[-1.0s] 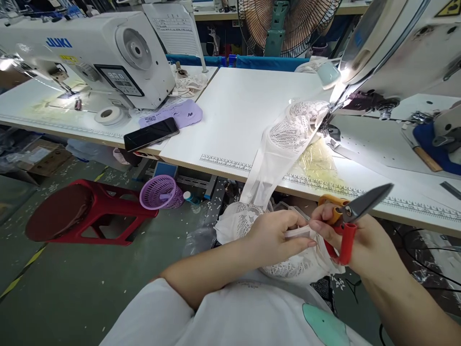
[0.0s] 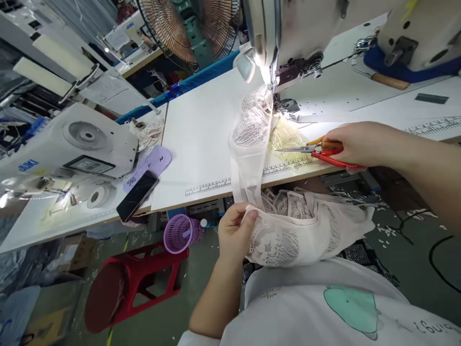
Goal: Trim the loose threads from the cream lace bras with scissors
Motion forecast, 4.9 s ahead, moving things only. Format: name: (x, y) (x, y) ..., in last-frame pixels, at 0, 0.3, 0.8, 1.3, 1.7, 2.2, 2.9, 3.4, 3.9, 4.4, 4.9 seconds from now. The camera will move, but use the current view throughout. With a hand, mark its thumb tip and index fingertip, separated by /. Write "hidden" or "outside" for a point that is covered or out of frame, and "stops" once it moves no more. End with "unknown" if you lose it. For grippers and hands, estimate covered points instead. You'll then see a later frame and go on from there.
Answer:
scissors with red and orange handles: (318, 150) (319, 140) stops
cream lace bra: (295, 238) (295, 237) (275, 245) (274, 248) (272, 252) (269, 265) (271, 261) (271, 255) (275, 254) (274, 253) (285, 263)
left hand: (256, 211)/(255, 210) (249, 213)/(250, 213) (244, 220)/(245, 220) (243, 227)/(243, 226) (241, 239)/(241, 237) (240, 230)/(240, 235) (240, 214)/(238, 220) (241, 226)/(241, 230) (242, 236)/(240, 235) (242, 237)/(246, 236) (259, 223)/(258, 221)
right hand: (320, 160)/(339, 156) (325, 144)/(327, 145) (287, 236)/(289, 240) (290, 241)/(285, 236) (290, 243)/(299, 245) unknown

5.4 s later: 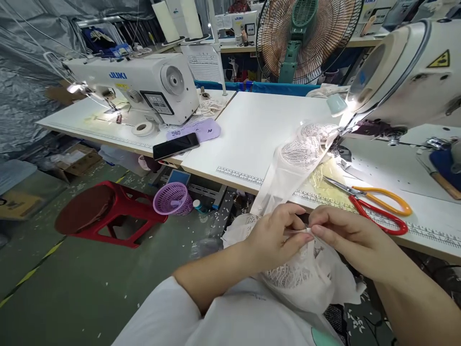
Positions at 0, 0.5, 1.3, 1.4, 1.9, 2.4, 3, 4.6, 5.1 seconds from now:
cream lace bra: (303, 269) (301, 270) (279, 248) (280, 245) (279, 248) (290, 246) (296, 240) (294, 244) (284, 254)
left hand: (312, 238)/(309, 216) (309, 235)/(303, 241) (280, 200)/(269, 202) (280, 200)/(269, 202) (270, 202)/(262, 203) (267, 196)/(255, 197) (269, 191)/(254, 193) (267, 199)/(261, 200) (253, 209)/(243, 212)
right hand: (311, 226)/(312, 235) (308, 225)/(310, 237) (299, 242)/(301, 256) (300, 243)/(302, 259) (301, 255)/(296, 247) (340, 271)/(327, 256) (362, 264)/(349, 262) (347, 256)/(341, 268) unknown

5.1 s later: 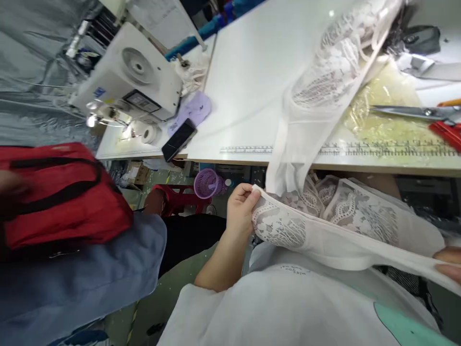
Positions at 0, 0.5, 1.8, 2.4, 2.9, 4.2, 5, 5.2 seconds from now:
cream lace bra: (313, 236) (298, 242) (297, 236) (294, 231) (292, 238) (300, 239) (309, 225) (316, 224)
left hand: (265, 191)/(257, 194) (296, 214)/(288, 210) (282, 191)/(275, 191) (286, 184)/(281, 188) (287, 191)/(277, 197) (292, 198)/(284, 201) (276, 180)/(267, 181) (275, 176)/(265, 177)

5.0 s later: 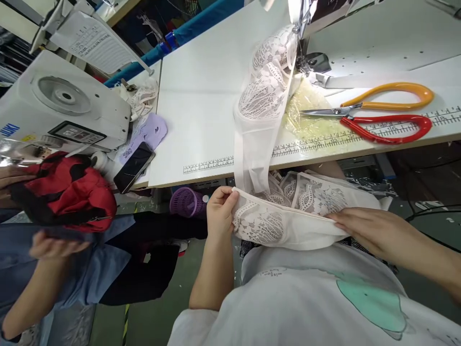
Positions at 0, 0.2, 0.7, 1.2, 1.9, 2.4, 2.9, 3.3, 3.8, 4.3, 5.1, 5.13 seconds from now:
scissors with red and orange handles: (350, 113) (350, 113) (350, 113) (350, 113) (350, 113) (350, 113) (350, 113) (350, 113) (350, 113) (350, 113) (360, 178) (361, 181)
cream lace bra: (281, 225) (287, 221) (283, 221) (282, 230) (282, 231) (293, 231) (289, 226) (287, 223) (337, 236) (331, 230) (323, 239) (322, 238)
left hand: (241, 190)/(234, 193) (240, 186)/(232, 189) (235, 188)/(226, 191) (239, 201)/(232, 208) (236, 196)/(232, 201) (276, 215)/(280, 213) (270, 207)/(273, 208) (264, 206)/(265, 206) (344, 222)/(344, 230) (338, 210)/(324, 219) (332, 223)/(310, 229) (330, 221)/(309, 228)
right hand: (342, 225)/(324, 222) (358, 216)/(340, 213) (368, 207)/(360, 211) (350, 215)/(351, 215) (355, 220)/(357, 217) (351, 214)/(352, 214) (345, 202)/(343, 200) (344, 208)/(342, 206) (350, 221)/(357, 217) (401, 137)/(380, 141) unknown

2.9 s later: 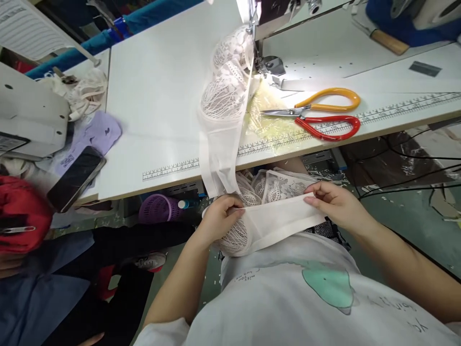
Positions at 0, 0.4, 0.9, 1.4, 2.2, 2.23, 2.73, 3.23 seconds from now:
scissors with red and orange handles: (303, 113) (303, 113) (303, 113) (303, 113) (314, 173) (315, 176) (323, 221) (333, 212)
cream lace bra: (259, 227) (257, 224) (297, 231) (290, 227) (280, 238) (280, 238) (281, 231) (282, 232)
left hand: (241, 210)/(243, 211) (235, 209)/(237, 209) (301, 217)/(303, 224) (294, 208)/(284, 217) (286, 222)/(271, 230) (285, 220)/(270, 228) (283, 212)/(269, 220) (286, 212)/(270, 221)
right hand: (303, 197)/(303, 195) (303, 203)/(302, 201) (306, 215)/(312, 210) (335, 138)/(323, 141) unknown

